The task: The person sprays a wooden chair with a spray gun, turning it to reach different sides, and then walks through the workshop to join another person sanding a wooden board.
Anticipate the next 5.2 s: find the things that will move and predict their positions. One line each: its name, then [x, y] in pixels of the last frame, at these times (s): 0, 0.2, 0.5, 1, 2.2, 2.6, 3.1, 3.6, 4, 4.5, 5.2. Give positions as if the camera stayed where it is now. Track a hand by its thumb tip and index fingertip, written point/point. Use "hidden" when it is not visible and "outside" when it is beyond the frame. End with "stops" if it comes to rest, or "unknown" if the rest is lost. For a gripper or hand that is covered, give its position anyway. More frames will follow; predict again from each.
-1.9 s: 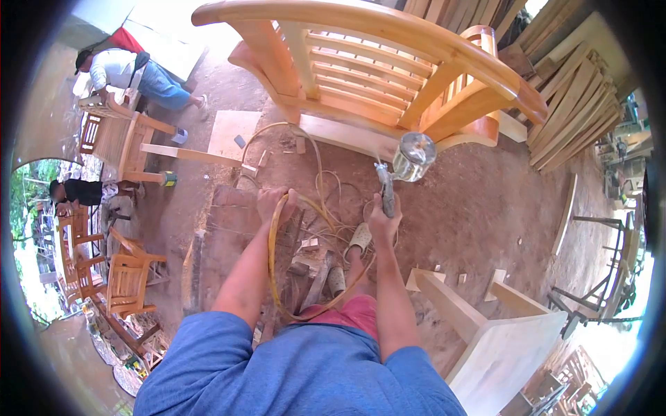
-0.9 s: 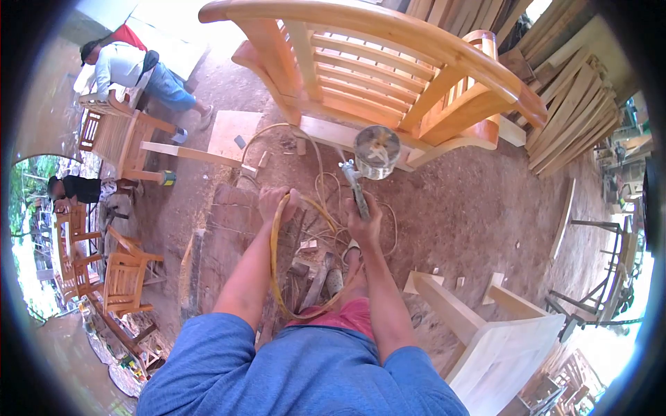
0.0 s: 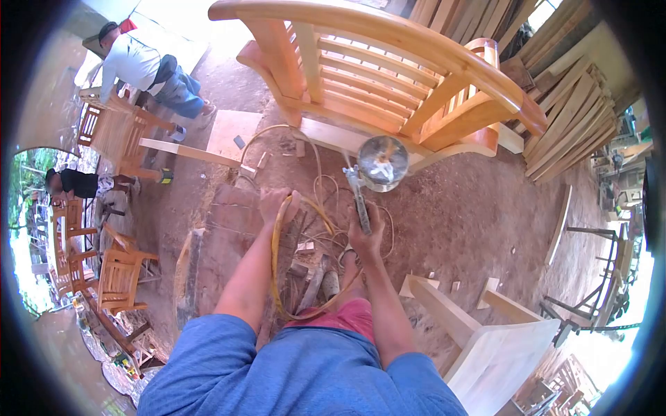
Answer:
metal spray gun with paint cup: [365, 181] [360, 178] [423, 217] [389, 193] [388, 189] [399, 157] [505, 224] [435, 146] [429, 159] [373, 157] [233, 119]
long yellow air hose: [276, 252] [276, 250] [275, 252] [276, 252] [279, 250] [279, 253] [282, 256] [285, 254] [285, 249] [294, 248] [288, 249]
right hand: [353, 210]/[358, 204] [352, 209]/[357, 202] [395, 237]/[401, 233] [369, 222]/[376, 215] [364, 214]/[373, 206] [371, 196]/[382, 186] [457, 246]/[463, 240] [397, 192]/[404, 185] [386, 196]/[396, 191] [363, 204]/[370, 191] [254, 153]/[259, 142]

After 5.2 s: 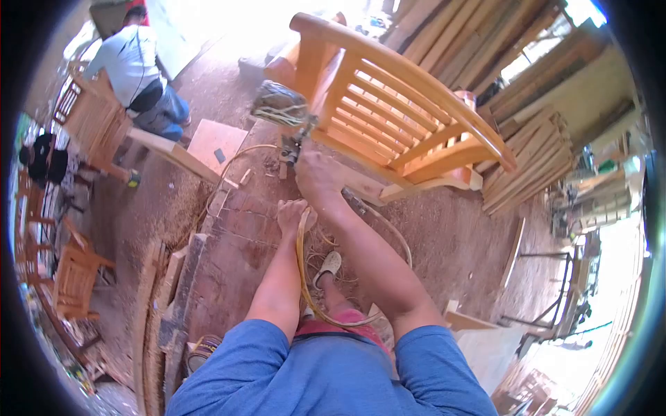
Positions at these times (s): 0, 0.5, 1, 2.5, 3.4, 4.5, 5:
metal spray gun with paint cup: [290, 125] [221, 151] [290, 155] [342, 180] [398, 229] [370, 205] [374, 200]
long yellow air hose: [301, 258] [307, 293] [310, 265] [340, 259] [315, 259] [324, 252] [326, 243]
left hand: [311, 207]/[305, 210] [307, 208]/[302, 212] [313, 213]/[308, 216] [337, 225]/[332, 224] [338, 219]/[336, 219] stops
right hand: [307, 160]/[310, 151] [278, 205]/[284, 180] [311, 182]/[310, 171] [335, 201]/[339, 195] [382, 237]/[382, 239] [368, 228]/[376, 216] [369, 219]/[375, 212]

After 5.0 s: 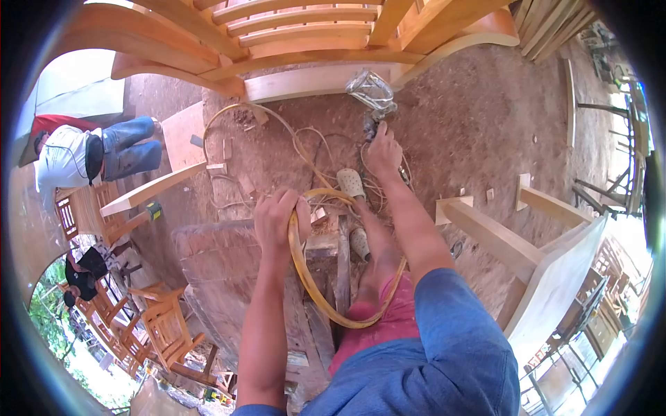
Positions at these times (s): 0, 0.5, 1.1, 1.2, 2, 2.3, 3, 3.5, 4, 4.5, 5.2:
metal spray gun with paint cup: [374, 106] [369, 100] [376, 115] [391, 127] [393, 117] [419, 123] [538, 188] [552, 182] [528, 155] [480, 128] [501, 138]
long yellow air hose: [300, 262] [300, 258] [297, 271] [298, 274] [298, 277] [299, 277] [302, 282] [283, 280] [265, 289] [279, 273] [277, 277]
left hand: [299, 200]/[296, 205] [296, 203]/[293, 207] [297, 202]/[293, 208] [298, 202]/[294, 208] [300, 201]/[297, 206] [300, 201]/[294, 204] [296, 198]/[296, 187] [291, 195]/[290, 179] [279, 196]/[280, 184] [290, 194]/[291, 187] [288, 196]/[290, 193]
right hand: [379, 137]/[384, 123] [374, 131]/[378, 119] [380, 152]/[386, 135] [391, 169]/[399, 149] [404, 160]/[409, 136] [426, 174]/[432, 151] [513, 227]/[530, 211] [526, 211]/[534, 196] [516, 168]/[507, 174] [466, 133]/[465, 143] [488, 147]/[485, 157]

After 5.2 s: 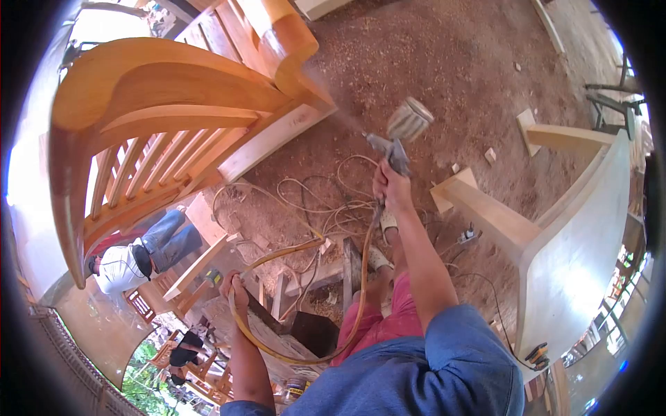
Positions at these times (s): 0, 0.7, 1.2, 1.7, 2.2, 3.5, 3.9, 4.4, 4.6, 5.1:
metal spray gun with paint cup: [399, 139] [381, 191] [444, 152] hidden hidden hidden hidden hidden hidden hidden
long yellow air hose: [242, 326] [259, 331] [270, 328] [273, 325] [291, 342] [295, 334] [294, 314] [328, 252] [342, 206] [372, 101]
left hand: [235, 277]/[238, 273] [233, 276]/[236, 276] [236, 274]/[237, 272] [242, 278]/[243, 278] [245, 308]/[249, 304] [250, 319]/[255, 316] [259, 307]/[257, 305] [269, 259]/[271, 254] [280, 231]/[279, 229] [312, 153]/[304, 162]
right hand: [383, 160]/[385, 173] [371, 251]/[373, 236] [440, 212]/[419, 204] unknown

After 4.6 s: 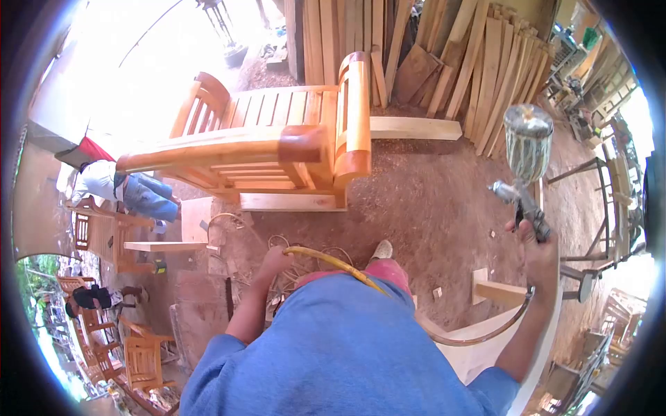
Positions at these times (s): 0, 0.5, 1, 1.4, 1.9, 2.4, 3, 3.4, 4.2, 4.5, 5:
metal spray gun with paint cup: [524, 179] [534, 138] [468, 64] [425, 21] [422, 25] [417, 24] [414, 14] outside [376, 34] [371, 34] outside
long yellow air hose: [333, 261] [379, 216] [400, 183] [413, 157] [448, 156] [446, 151] [439, 148] [436, 149] [446, 150] [445, 151] [445, 173]
left hand: [291, 254]/[288, 254] [340, 223]/[332, 226] [386, 223]/[372, 231] [430, 209]/[425, 218] [460, 189]/[460, 193] [458, 184]/[457, 190] [452, 178]/[450, 184] [448, 178]/[447, 184] [452, 178]/[451, 181] [456, 180]/[454, 182] [438, 216]/[434, 220]
right hand: [524, 221]/[514, 230] [539, 163]/[535, 165] [485, 78]/[485, 83] [445, 30]/[443, 35] [439, 30]/[436, 34] [433, 29]/[432, 34] [429, 19]/[426, 22] [430, 7]/[427, 12] [395, 39]/[388, 38] [389, 39]/[382, 40] outside/[373, 3]

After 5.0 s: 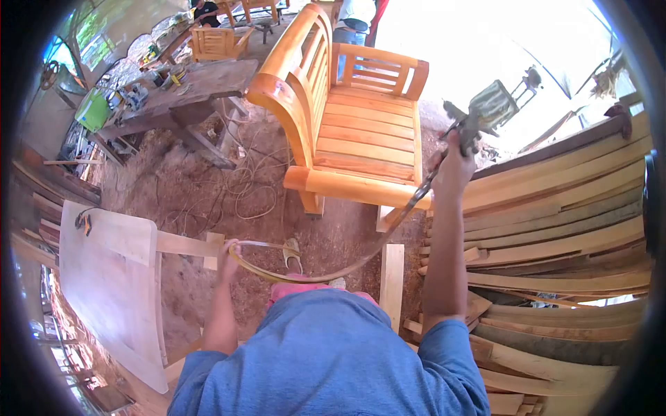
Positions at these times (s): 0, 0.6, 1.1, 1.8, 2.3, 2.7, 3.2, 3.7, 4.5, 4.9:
metal spray gun with paint cup: [477, 118] [272, 176] [177, 187] [93, 227] [68, 249] [66, 251] [65, 255] [73, 243] [70, 245] [70, 250]
long yellow air hose: [286, 279] [194, 289] [192, 292] [164, 249] [138, 259] [135, 250] [140, 248] [152, 249] [158, 248] [184, 240]
left hand: [237, 247]/[238, 246] [291, 250]/[288, 231] [201, 221]/[204, 238] [117, 236]/[123, 239] [85, 256]/[97, 259] [81, 261]/[95, 263] [81, 262]/[94, 265] [91, 253]/[104, 259] [90, 257]/[102, 262] [89, 259]/[103, 267]
right hand: [451, 133]/[445, 138] [267, 238]/[268, 200] [239, 266]/[235, 268] [142, 262]/[137, 246] [114, 276]/[113, 262] [111, 283]/[111, 270] [109, 284]/[112, 275] [116, 284]/[120, 271] [116, 283]/[120, 274] [120, 285]/[124, 275]

